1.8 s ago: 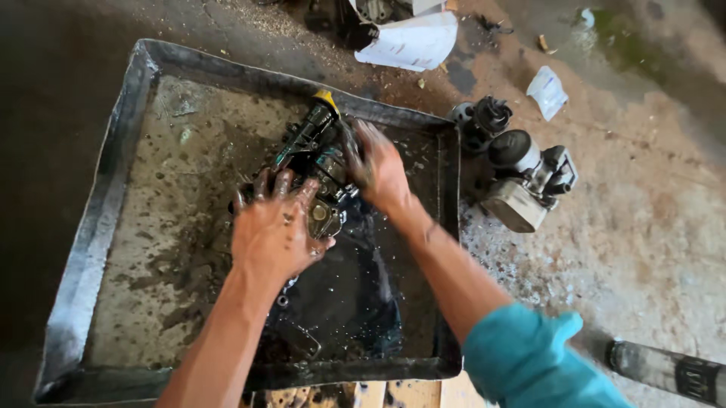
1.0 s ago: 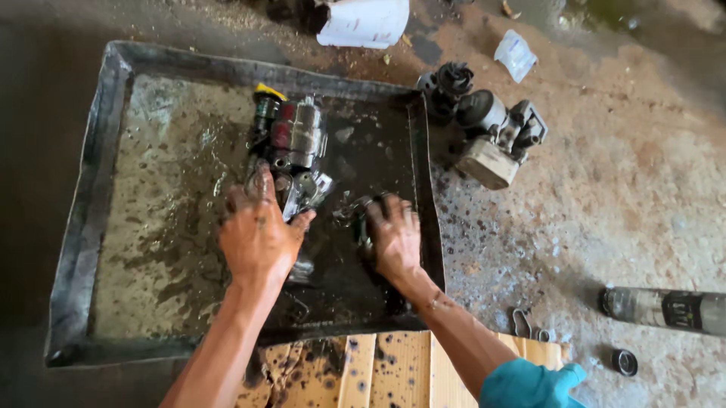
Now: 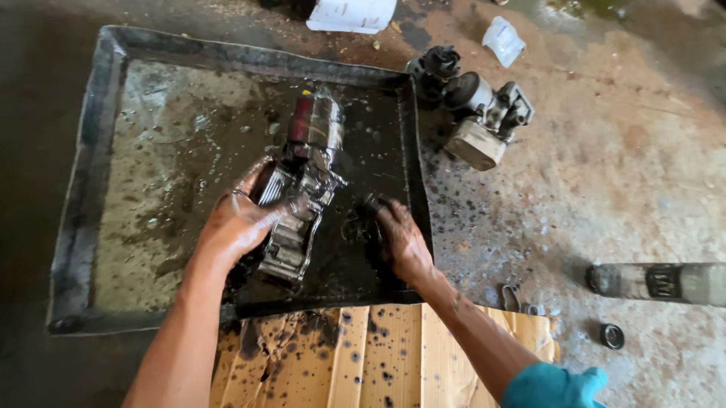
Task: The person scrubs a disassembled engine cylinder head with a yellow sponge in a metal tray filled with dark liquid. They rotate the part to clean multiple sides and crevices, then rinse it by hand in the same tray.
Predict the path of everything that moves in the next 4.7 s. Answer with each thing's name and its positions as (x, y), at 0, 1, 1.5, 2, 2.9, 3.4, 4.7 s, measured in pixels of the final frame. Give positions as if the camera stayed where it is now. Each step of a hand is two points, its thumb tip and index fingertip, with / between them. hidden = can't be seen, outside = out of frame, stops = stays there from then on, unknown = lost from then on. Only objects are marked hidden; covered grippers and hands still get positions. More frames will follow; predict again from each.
metal engine oil filter housing with yellow cap: (299, 187) (271, 176) (272, 170) (248, 166) (257, 166) (266, 167) (237, 168)
left hand: (302, 205)/(265, 167) (254, 175)/(246, 174) (239, 153)/(237, 163) (243, 161)/(219, 169) (279, 177)/(253, 182) (254, 168)/(213, 184) (283, 268)/(286, 221)
right hand: (376, 235)/(368, 196) (289, 238)/(290, 215) (372, 231)/(367, 192) (349, 228)/(346, 191) (355, 195)/(367, 155) (364, 215)/(367, 192) (338, 188)/(344, 161)

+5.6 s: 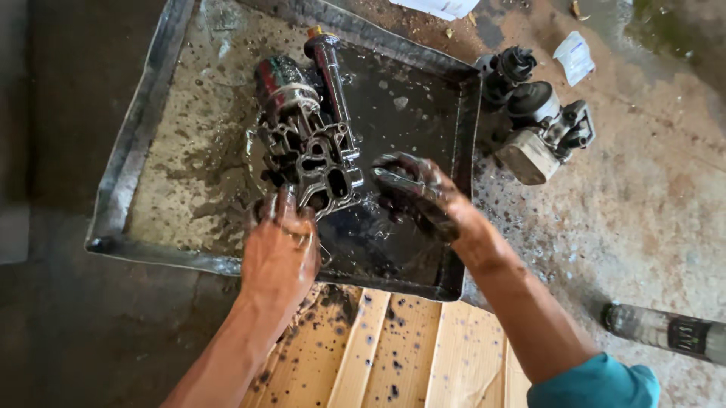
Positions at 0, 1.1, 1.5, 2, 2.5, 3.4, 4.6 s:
metal engine oil filter housing with yellow cap: (309, 134) (310, 130) (332, 126) (331, 133) (328, 149) (359, 124) (361, 152)
left hand: (308, 242)/(305, 217) (333, 209)/(324, 196) (344, 206)/(332, 169) (361, 163)/(339, 131) (322, 109)/(305, 109) (373, 97)/(348, 53) (358, 91)/(338, 85)
right hand: (414, 185)/(390, 161) (407, 155)/(419, 136) (388, 190)/(404, 169) (393, 95)/(387, 112) (414, 30)/(386, 35) (453, 75)/(443, 50) (406, 212)/(404, 182)

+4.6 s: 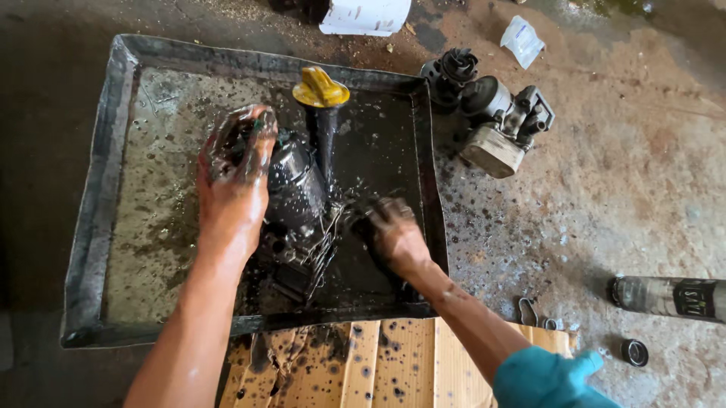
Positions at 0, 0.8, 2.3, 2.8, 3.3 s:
metal engine oil filter housing with yellow cap: (289, 190) (298, 185) (315, 201) (312, 172) (329, 172)
left hand: (265, 136)/(253, 132) (289, 153)/(295, 136) (264, 164)/(248, 124) (282, 94)/(214, 84) (290, 105)/(211, 81)
right hand: (371, 228)/(360, 200) (310, 201)/(309, 168) (373, 223)/(378, 187) (400, 201)/(400, 178) (319, 140)/(313, 104)

